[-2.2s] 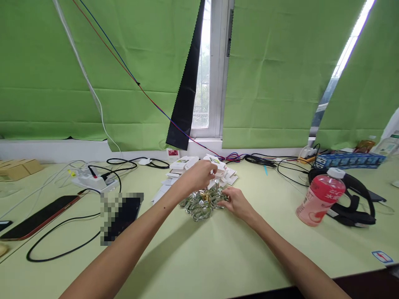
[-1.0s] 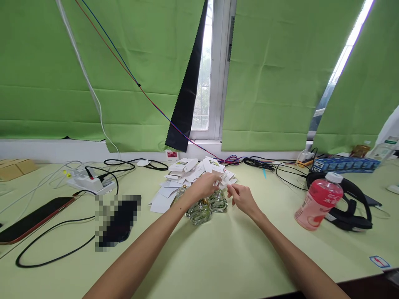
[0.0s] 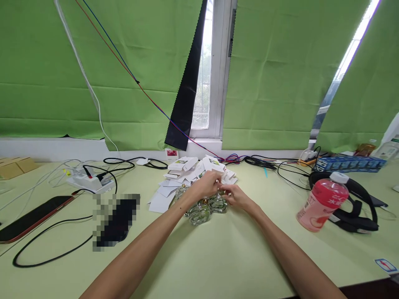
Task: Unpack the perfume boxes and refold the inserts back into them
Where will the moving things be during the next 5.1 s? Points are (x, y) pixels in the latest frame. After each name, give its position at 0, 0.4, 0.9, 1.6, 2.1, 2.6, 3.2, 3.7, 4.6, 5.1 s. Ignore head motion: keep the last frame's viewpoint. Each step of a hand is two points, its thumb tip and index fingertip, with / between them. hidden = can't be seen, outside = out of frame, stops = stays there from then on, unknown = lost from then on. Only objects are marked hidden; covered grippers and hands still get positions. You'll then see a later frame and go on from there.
green glass perfume bottle: (217, 194) (216, 194) (220, 193) (221, 193) (221, 192) (220, 191) (229, 178) (227, 173) (242, 191) (235, 182)
left hand: (217, 182)/(219, 186) (201, 189)/(206, 189) (217, 188)/(217, 194) (213, 186)/(218, 190) (212, 186)/(216, 192) (218, 185)/(216, 189) (228, 168)/(227, 172) (224, 160)/(220, 164) (158, 111)/(154, 120) (206, 176)/(202, 178)
right hand: (224, 197)/(217, 196) (225, 197)/(217, 196) (225, 197)/(216, 194) (225, 196)/(216, 193) (224, 196)/(217, 193) (222, 196)/(216, 191) (224, 180)/(225, 175) (220, 177)/(220, 169) (231, 187)/(232, 183) (227, 184)/(231, 180)

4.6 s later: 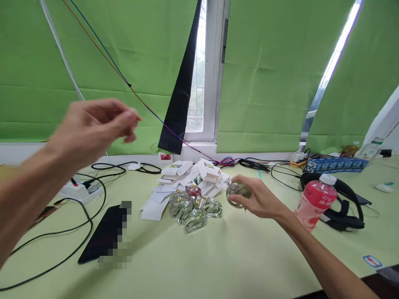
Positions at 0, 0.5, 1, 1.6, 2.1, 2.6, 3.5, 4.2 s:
green glass perfume bottle: (238, 194) (231, 185) (224, 194) (221, 196) (220, 195) (220, 197) (215, 198) (215, 198)
left hand: (152, 116)/(148, 124) (202, 180)/(198, 182) (208, 176)/(209, 181) (209, 182)/(208, 186) (198, 192)/(203, 194) (175, 187)/(173, 184) (179, 189)/(179, 190) (146, 204)/(151, 197)
right hand: (227, 191)/(229, 187) (224, 187)/(227, 183) (218, 196)/(222, 192) (217, 197)/(217, 194) (220, 193)/(215, 192) (227, 188)/(221, 190) (220, 193)/(215, 189) (243, 195)/(242, 188)

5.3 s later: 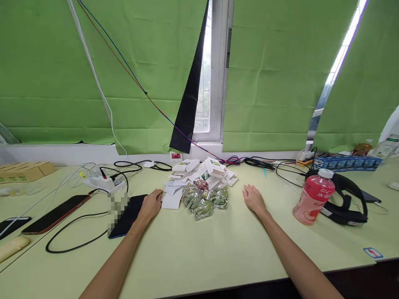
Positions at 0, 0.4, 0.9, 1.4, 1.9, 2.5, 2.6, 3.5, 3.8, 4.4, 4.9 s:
left hand: (160, 195)/(165, 193) (160, 196)/(165, 193) (161, 195)/(166, 196) (160, 191)/(163, 187) (189, 197)/(191, 196) (192, 198)/(193, 199) (193, 199)/(193, 201) (193, 201)/(194, 202) (198, 208)/(197, 205) (178, 178)/(174, 174) (191, 167)/(182, 162)
right hand: (245, 191)/(244, 187) (244, 191)/(244, 186) (244, 191)/(243, 187) (245, 185)/(244, 180) (221, 193)/(218, 188) (211, 201)/(208, 200) (209, 202)/(207, 202) (203, 212)/(204, 206) (204, 212)/(204, 206) (206, 204)/(206, 201) (208, 200)/(210, 209)

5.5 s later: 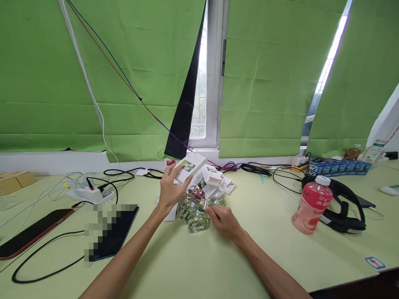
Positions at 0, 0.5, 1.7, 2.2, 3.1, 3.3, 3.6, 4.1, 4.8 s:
white perfume box with green flower picture: (190, 168) (197, 198) (200, 214) (198, 214) (198, 214) (200, 212) (204, 202) (209, 192) (211, 193)
left hand: (190, 175)/(184, 166) (192, 216)/(185, 200) (175, 223)/(186, 205) (176, 212)/(183, 198) (163, 189)/(168, 186) (171, 185)/(171, 185) (176, 190)/(177, 189) (177, 191)/(175, 193) (176, 189)/(175, 192)
right hand: (208, 209)/(213, 222) (222, 201)/(217, 216) (219, 192)/(206, 199) (214, 205)/(207, 199) (211, 208)/(208, 199) (212, 207)/(209, 199) (216, 201)/(216, 195) (223, 194)/(225, 190) (224, 194)/(226, 190)

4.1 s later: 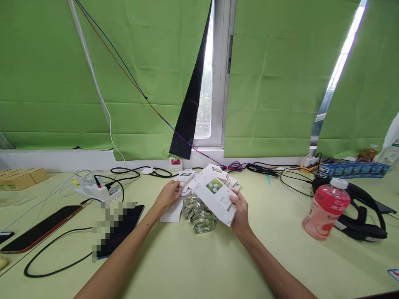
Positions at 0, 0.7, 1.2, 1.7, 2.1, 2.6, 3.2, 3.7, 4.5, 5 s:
white perfume box with green flower picture: (215, 193) (216, 193) (217, 193) (218, 192) (219, 191) (220, 190) (222, 189) (226, 170) (220, 157) (210, 163)
white perfume box with green flower picture: (185, 178) (185, 179) (186, 179) (186, 180) (187, 171) (180, 164) (175, 154) (181, 164) (169, 162) (189, 178)
left hand: (181, 190)/(179, 192) (181, 188)/(179, 191) (184, 191)/(181, 191) (181, 192)/(180, 195) (176, 181)/(178, 183) (164, 167)/(170, 167) (159, 162)/(160, 165) (167, 170)/(167, 172) (160, 173)/(161, 176) (182, 185)/(184, 185)
right hand: (230, 195)/(231, 191) (230, 194)/(232, 191) (230, 194)/(232, 190) (231, 194)/(233, 190) (232, 193)/(234, 189) (233, 192)/(234, 188) (234, 191)/(235, 188) (234, 176)/(231, 175) (227, 159)/(226, 161) (220, 162)/(219, 164)

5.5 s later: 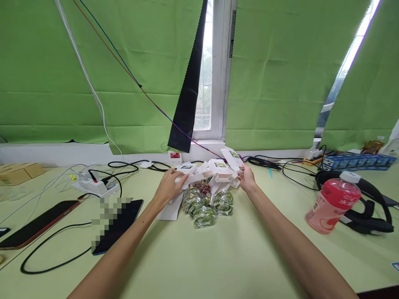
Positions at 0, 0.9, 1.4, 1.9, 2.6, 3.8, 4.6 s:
white perfume box with green flower picture: (233, 161) (232, 163) (233, 165) (237, 171) (236, 176) (215, 180) (215, 180)
left hand: (188, 175)/(187, 176) (206, 175)/(207, 176) (194, 156)/(196, 158) (194, 174)/(195, 176) (164, 190)/(165, 186) (158, 189)/(161, 189) (159, 196)/(164, 193)
right hand: (241, 162)/(240, 163) (241, 167)/(239, 166) (242, 168)/(240, 166) (246, 173)/(243, 171) (246, 180)/(247, 178) (243, 176)/(239, 176) (251, 192)/(250, 188)

